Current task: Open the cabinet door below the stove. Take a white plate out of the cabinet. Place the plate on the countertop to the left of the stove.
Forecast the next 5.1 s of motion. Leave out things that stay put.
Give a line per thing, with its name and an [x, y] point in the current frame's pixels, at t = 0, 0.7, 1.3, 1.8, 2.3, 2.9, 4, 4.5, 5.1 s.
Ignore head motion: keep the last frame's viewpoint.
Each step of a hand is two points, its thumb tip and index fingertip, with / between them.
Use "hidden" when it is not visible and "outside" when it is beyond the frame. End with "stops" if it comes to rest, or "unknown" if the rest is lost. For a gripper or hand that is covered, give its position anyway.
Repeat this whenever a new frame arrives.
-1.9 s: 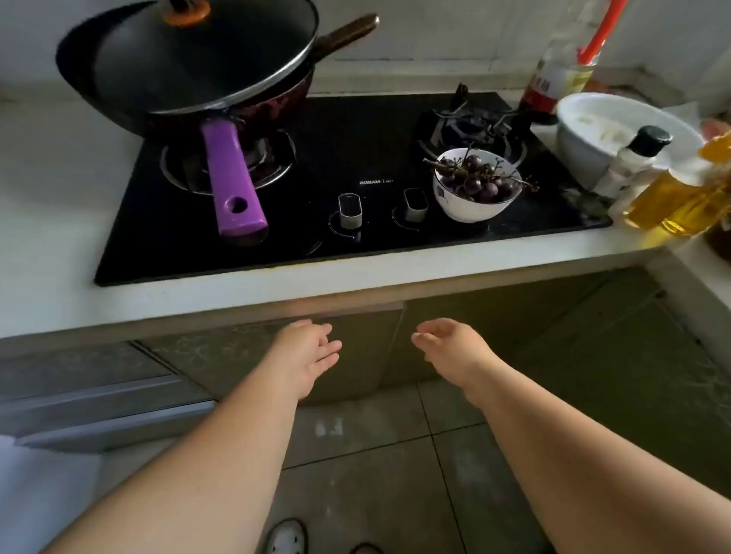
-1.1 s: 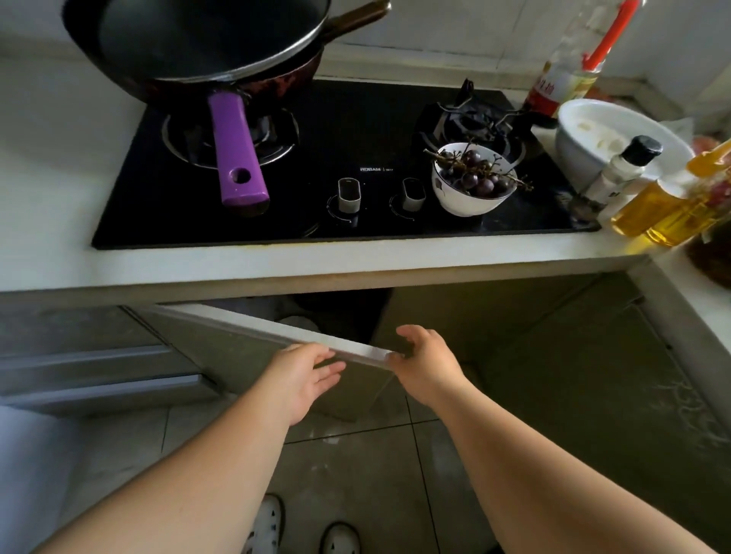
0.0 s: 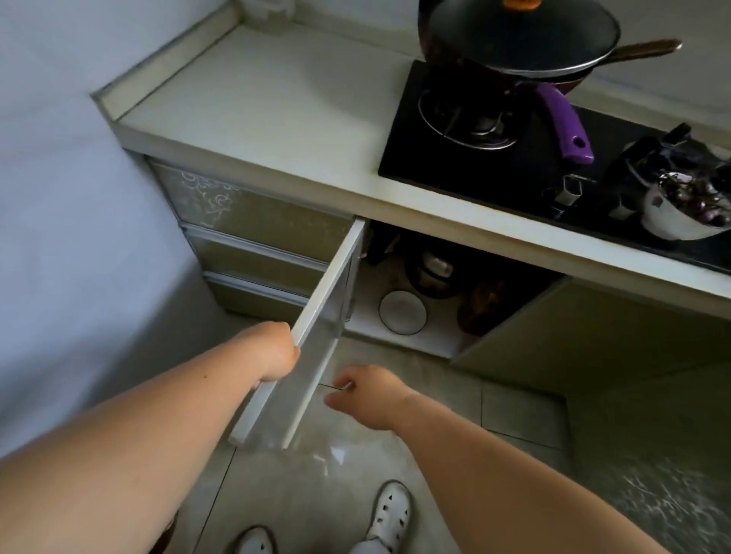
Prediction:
olive-green cabinet door: [306, 348] [245, 316] stops
white plate with dark rim: [402, 312] [402, 312] [402, 312] [402, 312] [403, 315] [411, 329] [390, 248] [342, 146] [312, 100]
left hand: [293, 344]/[280, 345] [392, 319]/[384, 308] [372, 363]/[375, 361] [364, 353]/[367, 351] [361, 351]/[364, 349] [382, 325]/[383, 320] [338, 247]/[331, 231] [289, 146]/[296, 135] [264, 106]/[274, 91]
right hand: [321, 396]/[333, 382] [455, 345]/[451, 352] [424, 358]/[421, 356] [410, 338]/[411, 329] [411, 337]/[414, 331] [433, 350]/[434, 336] [465, 261]/[453, 270] [404, 158]/[391, 159] [359, 121]/[347, 110]

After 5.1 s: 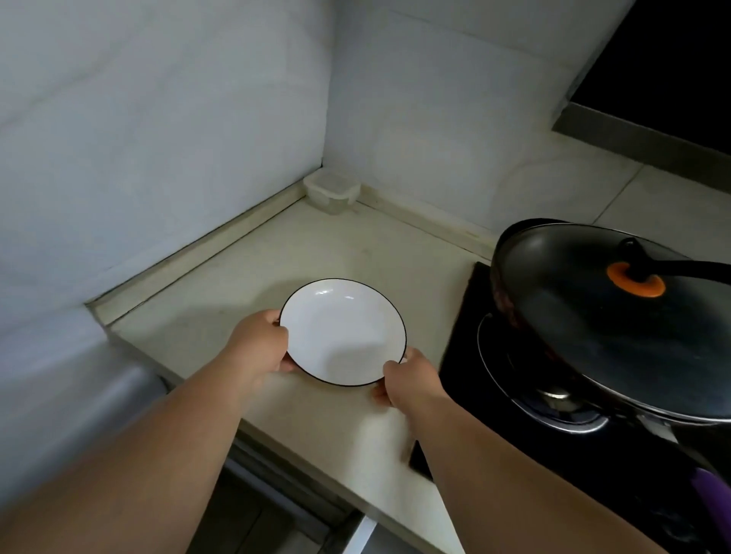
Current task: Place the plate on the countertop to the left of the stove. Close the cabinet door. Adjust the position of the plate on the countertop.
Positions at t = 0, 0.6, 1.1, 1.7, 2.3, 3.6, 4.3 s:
olive-green cabinet door: [358, 539] [358, 539] [358, 539] outside outside outside outside
left hand: [281, 335]/[300, 316] [262, 335]/[261, 320] outside outside outside outside [295, 378]/[302, 367]
right hand: [396, 372]/[383, 359] [390, 384]/[400, 363] outside outside outside outside [439, 475]/[422, 451]

